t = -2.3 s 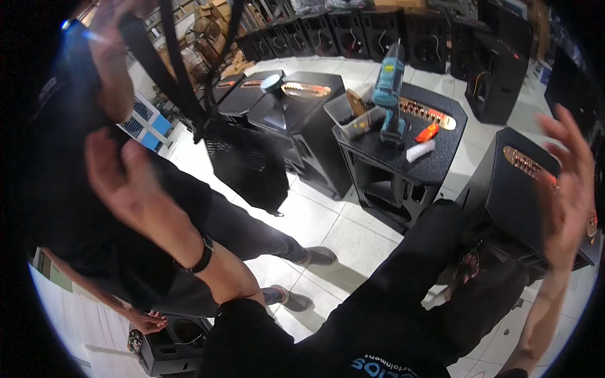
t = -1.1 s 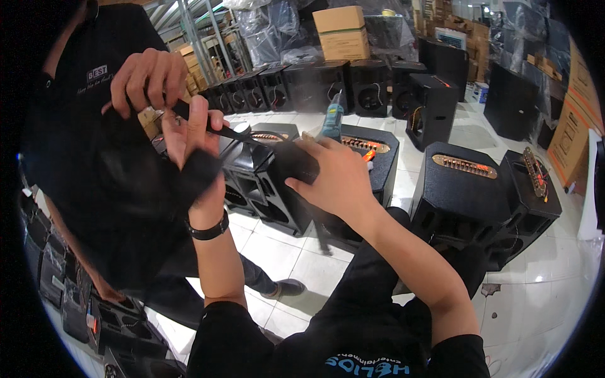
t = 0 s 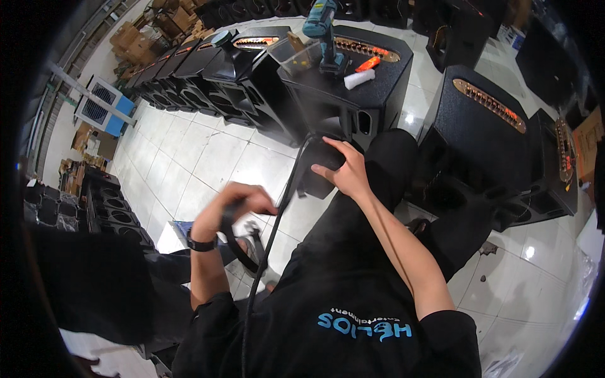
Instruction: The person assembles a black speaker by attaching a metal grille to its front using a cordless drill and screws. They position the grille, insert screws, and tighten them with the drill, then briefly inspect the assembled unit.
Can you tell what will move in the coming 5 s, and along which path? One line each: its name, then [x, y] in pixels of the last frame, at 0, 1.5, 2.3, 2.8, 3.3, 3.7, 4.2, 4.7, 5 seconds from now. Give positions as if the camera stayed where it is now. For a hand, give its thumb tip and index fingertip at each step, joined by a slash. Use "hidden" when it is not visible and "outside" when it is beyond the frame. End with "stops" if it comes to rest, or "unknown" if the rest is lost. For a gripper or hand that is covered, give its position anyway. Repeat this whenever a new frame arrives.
black pouch with strap: [317, 168] [269, 233] [274, 263] hidden hidden hidden hidden hidden hidden
right hand: [315, 167]/[325, 139] [271, 246]/[259, 219] [301, 242]/[288, 215] [394, 339]/[397, 338] [379, 336]/[380, 336] [376, 337]/[377, 336] [372, 340]/[372, 340] [367, 360]/[367, 359] [383, 355]/[374, 359]

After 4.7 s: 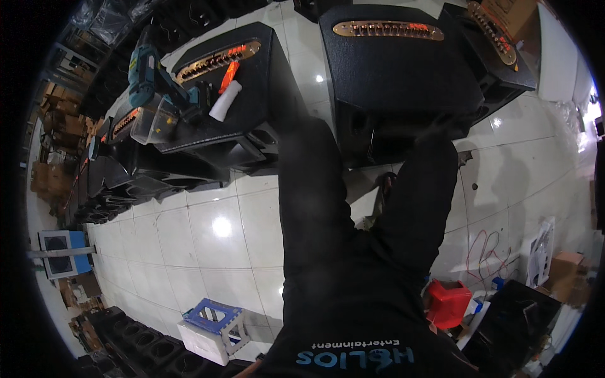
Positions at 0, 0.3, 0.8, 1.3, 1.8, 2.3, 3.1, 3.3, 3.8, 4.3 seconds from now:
left hand: [277, 322]/[281, 329] [250, 302]/[258, 317] [274, 270]/[274, 293] [248, 175]/[258, 201] [425, 276]/[420, 264] [419, 244]/[419, 241] [390, 290]/[397, 278] [353, 290]/[350, 283] [387, 261]/[380, 266] [407, 297]/[397, 284]
right hand: [416, 320]/[417, 318] [426, 314]/[421, 322] [451, 281]/[442, 298] [455, 282]/[446, 299] [421, 300]/[425, 297] [421, 291]/[412, 290] [405, 285]/[396, 292] [406, 283]/[400, 293] [412, 287]/[408, 297] [416, 285]/[406, 295]

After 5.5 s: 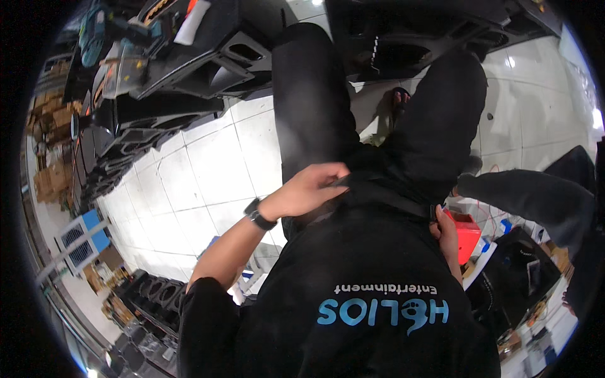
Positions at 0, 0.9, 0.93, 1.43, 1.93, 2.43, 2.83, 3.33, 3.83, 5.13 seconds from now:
left hand: [348, 190]/[347, 191] [172, 131]/[184, 129] [165, 137]/[178, 133] [169, 163]/[182, 160] [199, 156]/[206, 156] [166, 159]/[176, 156] [170, 149]/[187, 144] [152, 111]/[167, 125] [125, 46]/[135, 59] [430, 224]/[437, 220]
right hand: [439, 206]/[431, 224] [440, 197]/[431, 199] [441, 195]/[431, 197] [445, 189]/[436, 194] [444, 195]/[433, 200] [442, 201]/[430, 207] [440, 203]/[432, 207] [442, 208]/[434, 211] [451, 209]/[448, 217] [459, 196]/[425, 188]

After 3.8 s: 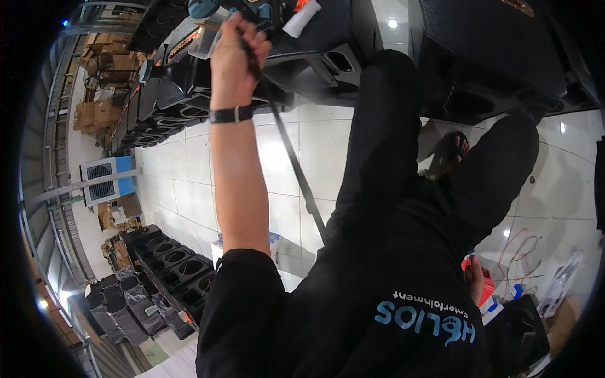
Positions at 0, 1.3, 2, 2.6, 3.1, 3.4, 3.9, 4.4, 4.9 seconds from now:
left hand: [238, 14]/[244, 30] [456, 265]/[463, 263] [482, 257]/[473, 248] [472, 273]/[465, 259] [466, 277]/[462, 265] [462, 262]/[466, 254] [449, 258]/[451, 250] [402, 213]/[400, 206] [410, 177]/[421, 172]
right hand: [477, 256]/[473, 263] [487, 246]/[460, 231] [460, 260]/[447, 251] [453, 257]/[445, 247] [446, 253]/[442, 243] [443, 249]/[439, 240] [433, 274]/[431, 269] [450, 248]/[453, 243] [477, 223]/[478, 222]

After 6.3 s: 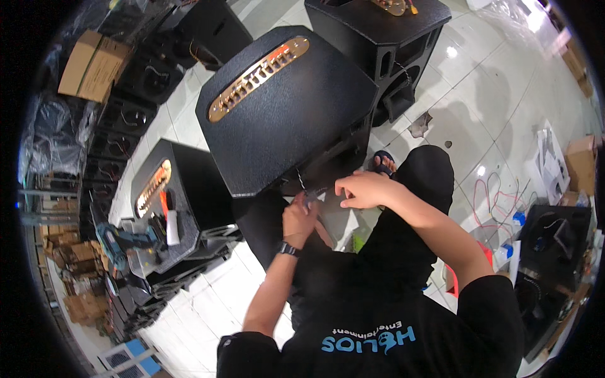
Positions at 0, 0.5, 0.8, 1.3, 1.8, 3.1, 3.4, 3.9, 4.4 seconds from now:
teal cordless drill: [123, 243] [123, 243] [123, 243] [123, 243] [123, 243] [135, 247] [333, 212] [352, 258] [351, 262]
small black screw: hidden hidden hidden hidden hidden hidden hidden [232, 230] [238, 243]
left hand: [315, 202]/[307, 197] [322, 193]/[324, 190] [321, 216]/[321, 204] [221, 113]/[207, 105] [150, 279]/[142, 277] [146, 218]/[142, 217] [125, 229]/[123, 232] [217, 234]/[225, 225] [224, 246]/[235, 237]
right hand: [341, 204]/[341, 193] [335, 205]/[331, 189] [333, 197]/[329, 183] [300, 47]/[302, 40] [232, 104]/[223, 79] [171, 234]/[163, 178] [310, 235]/[306, 222] [336, 274]/[339, 260] [342, 280]/[342, 258]

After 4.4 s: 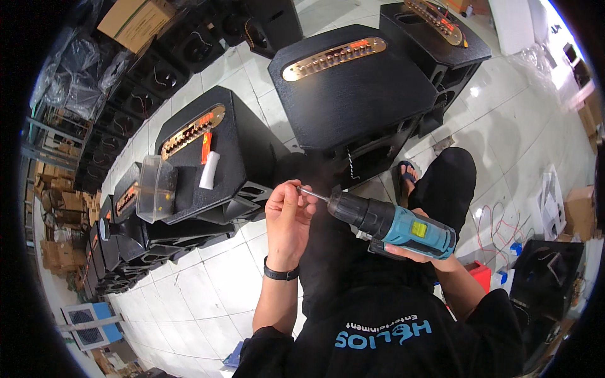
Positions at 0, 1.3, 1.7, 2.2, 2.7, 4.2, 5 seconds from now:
teal cordless drill: [402, 229] [394, 218] [410, 212] [419, 224] [418, 214] [419, 2] outside
small black screw: [300, 189] [321, 139] [322, 142] [337, 174] hidden [332, 41] hidden
left hand: [284, 189]/[297, 183] [288, 367]/[297, 360] outside [246, 377]/[258, 361] unknown
right hand: [384, 251]/[390, 226] [397, 239]/[383, 209] [400, 234]/[389, 205] [408, 247]/[399, 220] [398, 238]/[391, 212] [418, 30]/[446, 9] [359, 14]/outside

